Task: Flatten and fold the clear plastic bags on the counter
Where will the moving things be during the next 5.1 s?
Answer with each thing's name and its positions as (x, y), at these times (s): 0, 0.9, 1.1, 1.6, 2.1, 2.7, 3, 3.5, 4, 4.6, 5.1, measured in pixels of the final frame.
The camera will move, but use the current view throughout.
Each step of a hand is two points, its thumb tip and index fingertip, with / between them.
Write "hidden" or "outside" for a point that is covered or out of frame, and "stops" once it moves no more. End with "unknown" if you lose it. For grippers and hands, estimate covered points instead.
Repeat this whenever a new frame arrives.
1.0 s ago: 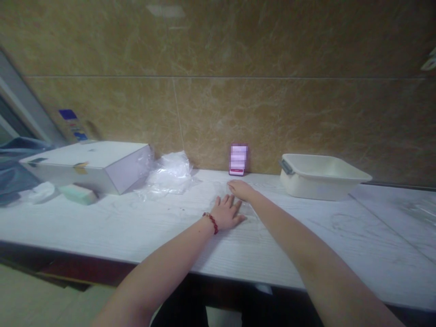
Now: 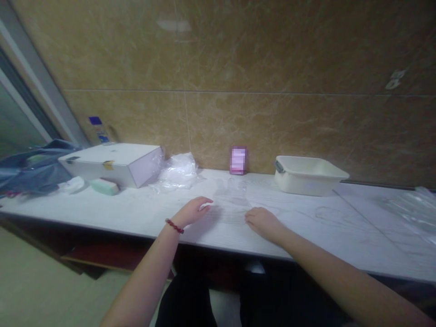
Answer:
clear plastic bag: (230, 205) (236, 222) (236, 223) (234, 206) (234, 205) (234, 207) (236, 206) (234, 207) (236, 206) stops
left hand: (210, 207)/(213, 204) (225, 247)/(230, 240) (222, 242)/(226, 240) (222, 201)/(221, 202) (221, 199)/(221, 200) (222, 193)/(218, 189) (245, 221)/(239, 207) (247, 224)/(240, 207) (235, 224)/(229, 208) (245, 226)/(241, 209) (241, 226)/(239, 211)
right hand: (249, 224)/(247, 225) (255, 240)/(244, 232) (255, 236)/(245, 233) (249, 203)/(247, 203) (248, 201)/(247, 200) (250, 204)/(249, 196) (251, 204)/(247, 199) (233, 201)/(229, 197) (249, 204)/(249, 195) (252, 220)/(251, 219) (253, 220)/(252, 221)

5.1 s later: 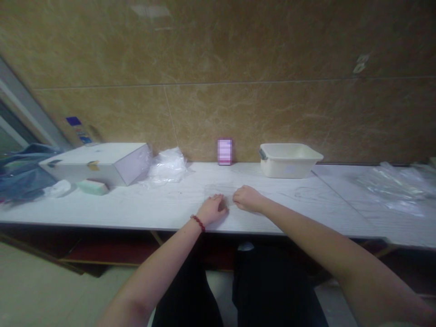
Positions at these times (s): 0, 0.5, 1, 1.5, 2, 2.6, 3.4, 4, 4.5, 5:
clear plastic bag: (223, 193) (228, 194) (228, 179) (226, 184) (226, 186) (226, 186) (229, 186) (226, 178) stops
left hand: (226, 209)/(225, 197) (226, 196)/(228, 194) (221, 171)/(226, 170) (218, 179)/(222, 175) (218, 184)/(221, 176) (217, 182)/(220, 175) (220, 181)/(223, 181) (220, 181)/(220, 174) stops
right hand: (237, 203)/(237, 204) (236, 192)/(233, 190) (242, 165)/(232, 173) (233, 183)/(232, 182) (235, 181)/(233, 179) (237, 180)/(235, 178) (239, 180)/(240, 180) (236, 177)/(237, 179) (233, 183)/(234, 185) (236, 178)/(236, 179)

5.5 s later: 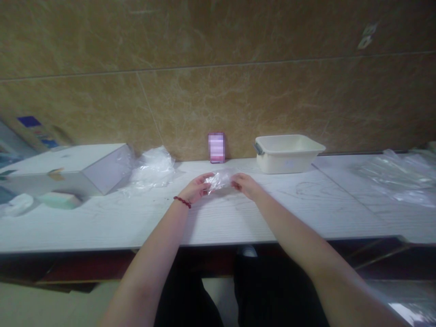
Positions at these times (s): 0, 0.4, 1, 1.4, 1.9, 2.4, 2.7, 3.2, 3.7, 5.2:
clear plastic bag: (219, 182) (220, 188) (220, 192) (222, 193) (216, 193) (218, 195) (220, 197) (219, 194) (219, 192) (222, 190)
left hand: (212, 186)/(213, 175) (211, 195)/(213, 183) (208, 200)/(213, 187) (207, 200)/(212, 187) (207, 199)/(214, 187) (210, 183)/(212, 174) (227, 188)/(224, 181) (215, 195)/(214, 187) (210, 196)/(210, 188) (207, 187)/(208, 184)
right hand: (231, 179)/(232, 179) (232, 187)/(233, 188) (234, 192)/(234, 192) (239, 181)/(236, 180) (215, 192)/(214, 186) (216, 195)/(216, 185) (217, 201)/(215, 186) (222, 196)/(220, 185) (229, 197)/(229, 183) (218, 185)/(216, 182)

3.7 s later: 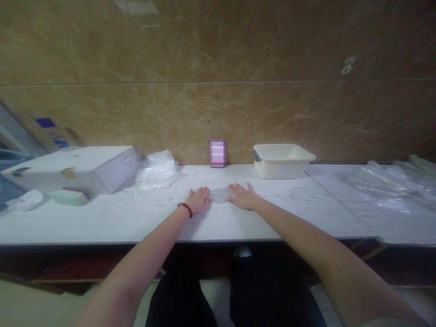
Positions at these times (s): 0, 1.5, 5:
clear plastic bag: (219, 194) (222, 192) (279, 154)
left hand: (210, 197)/(210, 191) (208, 188)/(210, 186) (205, 182)/(206, 181)
right hand: (228, 199)/(228, 186) (219, 188)/(217, 184) (275, 149)/(278, 150)

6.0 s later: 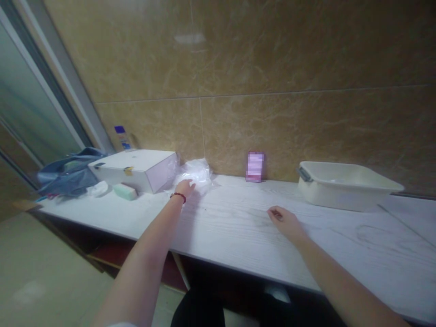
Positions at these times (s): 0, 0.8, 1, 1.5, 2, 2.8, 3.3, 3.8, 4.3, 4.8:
clear plastic bag: (193, 176) (195, 176) (195, 173) (212, 170) (253, 202) (264, 231) (276, 237) (263, 237) (258, 227) (260, 204)
left hand: (196, 186)/(193, 181) (194, 174)/(190, 175) (190, 171)/(185, 173) (203, 168)/(207, 170) (233, 199)/(240, 197) (245, 218)/(251, 226) (264, 211)/(263, 209) (250, 194)/(247, 196) (251, 190)/(244, 191) (246, 170)/(241, 174)
right hand: (271, 213)/(268, 215) (273, 212)/(271, 214) (273, 212)/(272, 214) (273, 208)/(271, 209) (265, 191)/(262, 189) (282, 206)/(278, 210) (277, 205)/(274, 204) (281, 208)/(281, 202) (275, 214)/(272, 199) (273, 195)/(272, 182)

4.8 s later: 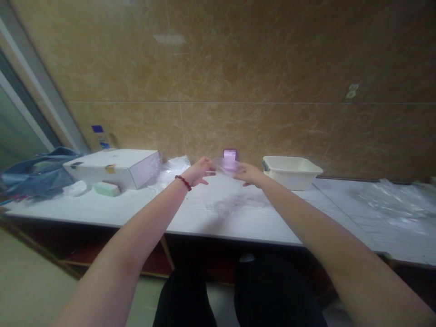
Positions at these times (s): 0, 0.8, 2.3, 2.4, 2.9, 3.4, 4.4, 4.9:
clear plastic bag: (225, 185) (227, 175) (227, 199) stops
left hand: (214, 161)/(212, 164) (218, 166)/(216, 164) (245, 224)/(239, 208) (246, 227)/(242, 211) (247, 230)/(244, 214) unknown
right hand: (234, 178)/(235, 170) (241, 168)/(238, 167) (233, 199)/(226, 195) (228, 202)/(222, 199) (232, 203)/(226, 197) (238, 194)/(234, 187) (224, 200)/(221, 193) (223, 192)/(225, 185)

